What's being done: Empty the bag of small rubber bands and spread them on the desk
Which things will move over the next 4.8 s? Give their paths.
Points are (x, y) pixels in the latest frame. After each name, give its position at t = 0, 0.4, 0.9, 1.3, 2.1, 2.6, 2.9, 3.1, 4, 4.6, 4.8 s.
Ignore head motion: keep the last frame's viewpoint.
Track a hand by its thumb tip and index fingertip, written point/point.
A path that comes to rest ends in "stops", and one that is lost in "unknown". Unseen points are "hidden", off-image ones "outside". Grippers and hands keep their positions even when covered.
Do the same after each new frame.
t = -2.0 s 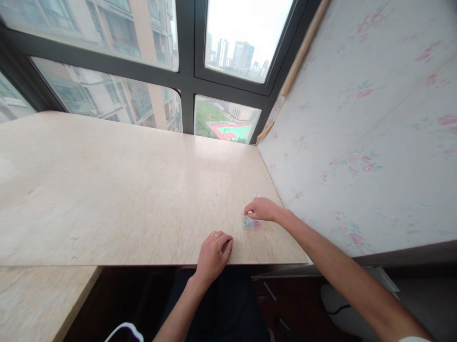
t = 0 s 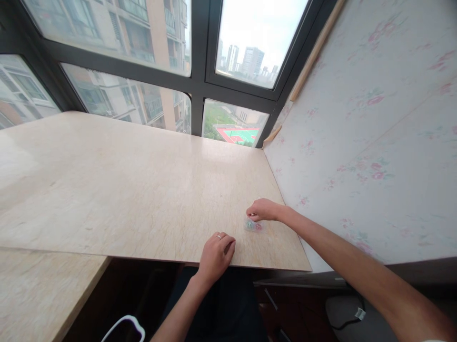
left hand: (233, 242)/(236, 244) (233, 242)/(236, 244) (238, 235)/(233, 221) (238, 234)/(236, 222) (228, 231)/(229, 228) (224, 233)/(228, 228) (225, 234)/(228, 230) (224, 234)/(224, 229) (216, 226)/(213, 221) stops
right hand: (253, 217)/(254, 220) (254, 215)/(255, 219) (246, 219)/(248, 221) (235, 230)/(237, 231) (228, 233)/(230, 232) (226, 234)/(222, 233) (226, 236)/(223, 234) (226, 235)/(223, 230) (252, 216)/(249, 218) stops

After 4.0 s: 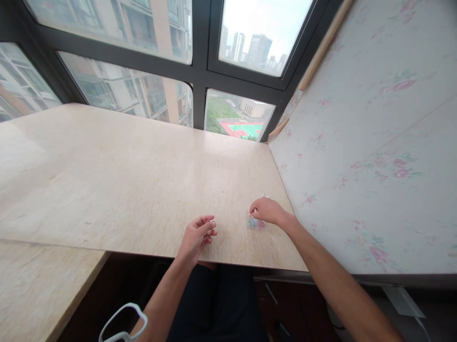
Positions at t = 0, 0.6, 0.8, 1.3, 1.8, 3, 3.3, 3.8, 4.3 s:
right hand: (255, 214)/(251, 215) (253, 214)/(253, 217) (254, 214)/(253, 217) (256, 209)/(255, 213) (224, 221)/(225, 222) (235, 211)/(236, 212) (257, 208)/(256, 212) (253, 213)/(252, 216) (253, 214)/(252, 217)

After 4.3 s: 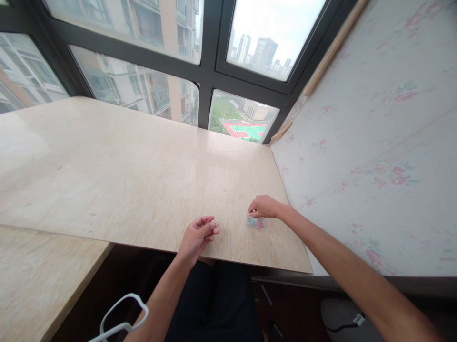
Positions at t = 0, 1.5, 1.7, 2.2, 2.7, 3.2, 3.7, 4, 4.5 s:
left hand: (218, 223)/(213, 219) (217, 222)/(213, 219) (217, 222)/(213, 219) (219, 223)/(214, 219) (219, 223)/(214, 219) (221, 224)/(218, 222) (221, 223)/(218, 221) (216, 223)/(213, 220) (196, 222)/(196, 219)
right hand: (253, 214)/(252, 216) (259, 221)/(255, 222) (259, 221)/(256, 221) (246, 218)/(248, 217) (223, 220)/(227, 221) (216, 225)/(221, 227) (219, 225)/(223, 226) (248, 220)/(250, 213) (256, 227)/(250, 208)

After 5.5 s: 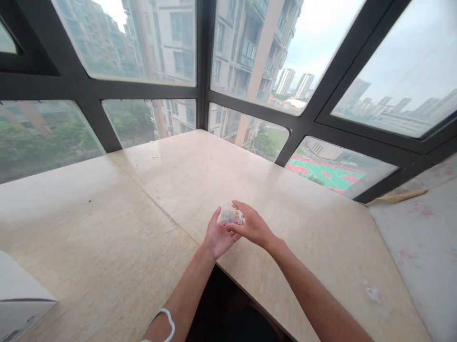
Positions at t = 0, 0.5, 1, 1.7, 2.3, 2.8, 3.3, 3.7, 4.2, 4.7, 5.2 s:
small clear plastic box: (231, 216) (213, 196) (230, 193) (212, 179) (221, 179) (264, 220) (331, 290) outside outside outside (395, 341)
bunch of small colorful rubber bands: (231, 217) (213, 199) (226, 196) (224, 195) (224, 195) (224, 195) (224, 195) (224, 195) (224, 195) (229, 199) (240, 205)
left hand: (222, 208)/(236, 214) (208, 184)/(217, 195) (235, 200)/(227, 188) (203, 168)/(215, 174) (207, 165)/(224, 172) (248, 203)/(261, 208) (311, 254)/(310, 264) (353, 303)/(340, 291) (338, 306)/(335, 305) (235, 202)/(230, 193) (239, 215)/(239, 207)
right hand: (229, 227)/(230, 202) (232, 222)/(236, 201) (265, 248)/(262, 235) (270, 250)/(265, 242) (273, 251)/(267, 245) (281, 251)/(277, 246) (329, 302)/(348, 280) (370, 341)/(381, 313) outside/(399, 322) outside/(399, 333) outside/(397, 335)

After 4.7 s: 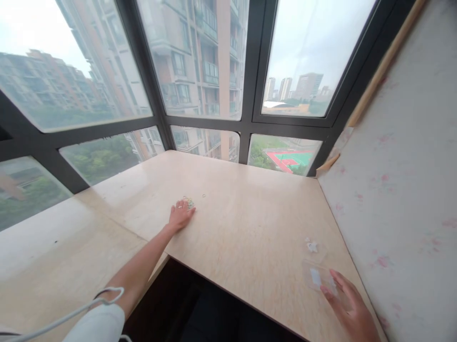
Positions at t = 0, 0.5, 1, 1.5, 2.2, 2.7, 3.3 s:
small clear plastic box: (319, 278) (315, 275) (315, 276) (310, 273) (277, 250) stops
left hand: (193, 206)/(189, 200) (194, 216)/(194, 209) (190, 208)/(189, 202) (192, 206)/(193, 200) (193, 207)/(196, 201) (215, 221)/(216, 219) (246, 250)/(243, 252)
right hand: (322, 285)/(326, 270) (320, 285)/(325, 272) (319, 284)/(326, 271) (313, 283)/(320, 271) (282, 259)/(290, 247) (292, 263)/(293, 263) (274, 266)/(272, 262)

